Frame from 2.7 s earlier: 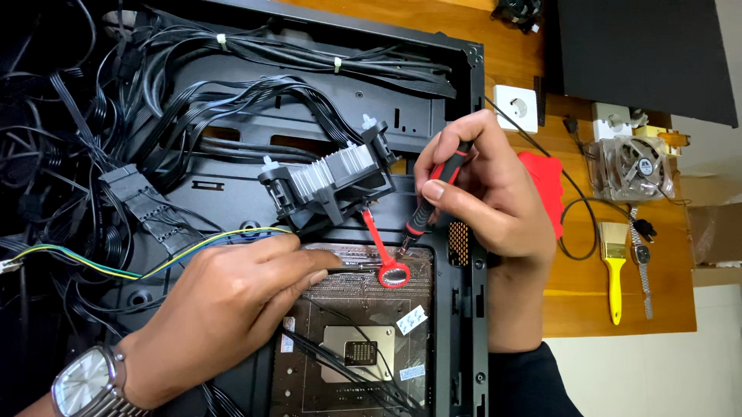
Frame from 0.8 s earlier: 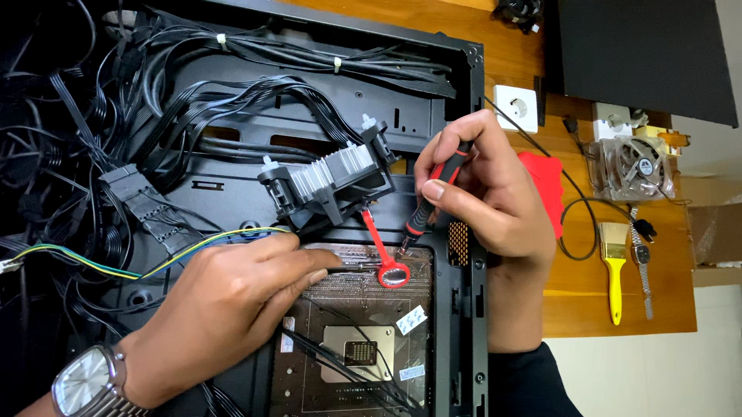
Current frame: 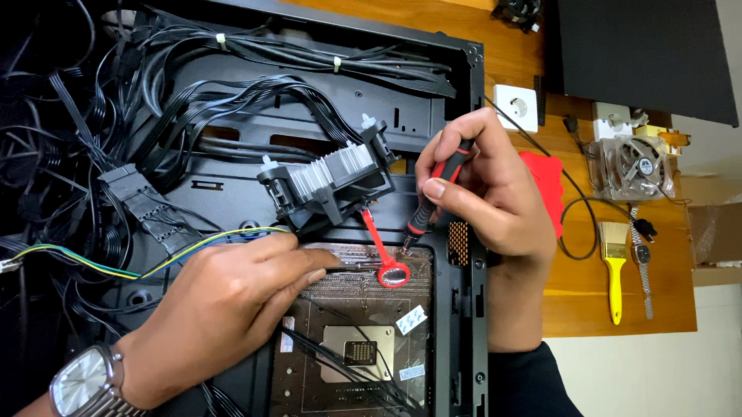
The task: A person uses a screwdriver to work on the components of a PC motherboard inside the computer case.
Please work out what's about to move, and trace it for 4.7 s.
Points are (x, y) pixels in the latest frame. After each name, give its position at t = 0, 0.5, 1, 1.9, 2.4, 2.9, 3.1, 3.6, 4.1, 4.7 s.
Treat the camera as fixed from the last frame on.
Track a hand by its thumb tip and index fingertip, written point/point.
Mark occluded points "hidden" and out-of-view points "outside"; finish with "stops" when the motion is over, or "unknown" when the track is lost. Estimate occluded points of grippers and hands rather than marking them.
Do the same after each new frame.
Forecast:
red and black screwdriver: (435, 190) (433, 191) (432, 191) (434, 191) (431, 192) (435, 189) (432, 191) (433, 191) (434, 187) (452, 214)
left hand: (311, 274)/(334, 265) (312, 273)/(335, 264) (313, 274)/(337, 264) (309, 273)/(334, 261) (311, 274)/(335, 263) (312, 273)/(336, 264) (313, 272)/(336, 264) (309, 273)/(333, 263) (312, 271)/(324, 266) (306, 281)/(292, 283)
right hand: (427, 182)/(445, 158) (425, 182)/(445, 158) (426, 182)/(444, 158) (429, 182)/(446, 158) (426, 183)/(444, 159) (428, 180)/(448, 157) (425, 182)/(445, 159) (427, 180)/(446, 159) (427, 176)/(449, 153) (458, 197)/(485, 180)

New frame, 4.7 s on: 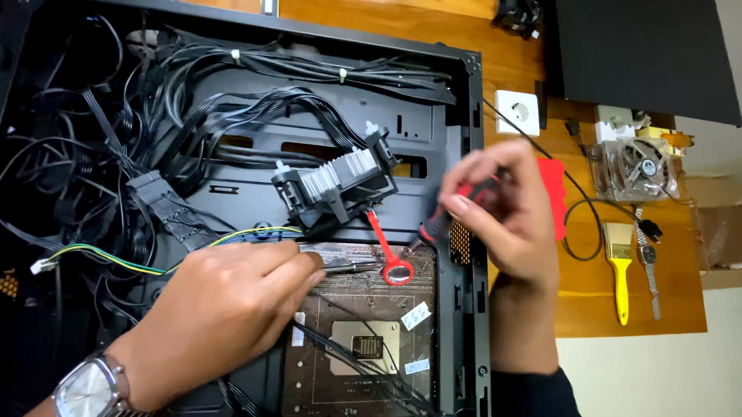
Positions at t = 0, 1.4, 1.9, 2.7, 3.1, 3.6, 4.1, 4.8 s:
red and black screwdriver: (450, 213) (515, 244) (524, 317) (432, 268) (447, 271) (455, 269) (463, 270) (467, 286)
metal tweezers: (340, 268) (298, 252) (301, 195) (305, 228) (326, 243) (346, 230) (338, 226) (343, 234)
small red magnifying glass: (391, 257) (391, 257) (391, 257) (389, 259) (406, 259) (418, 260) (419, 254) (416, 260)
CPU cooler with heatsink and black bracket: (339, 184) (339, 184) (339, 184) (337, 177) (359, 181) (383, 178) (376, 170) (380, 183)
left hand: (314, 278)/(301, 280) (228, 277)/(236, 269) (322, 244)/(291, 153) (312, 235)/(259, 212) (342, 236)/(275, 226) (361, 228)/(313, 195) (355, 222)/(313, 187) (355, 228)/(320, 183)
right hand: (455, 197)/(480, 181) (537, 249)/(558, 242) (516, 268)/(522, 279) (388, 257)/(395, 263) (400, 253)/(437, 262) (412, 253)/(458, 262) (418, 259)/(450, 267) (428, 285)/(459, 278)

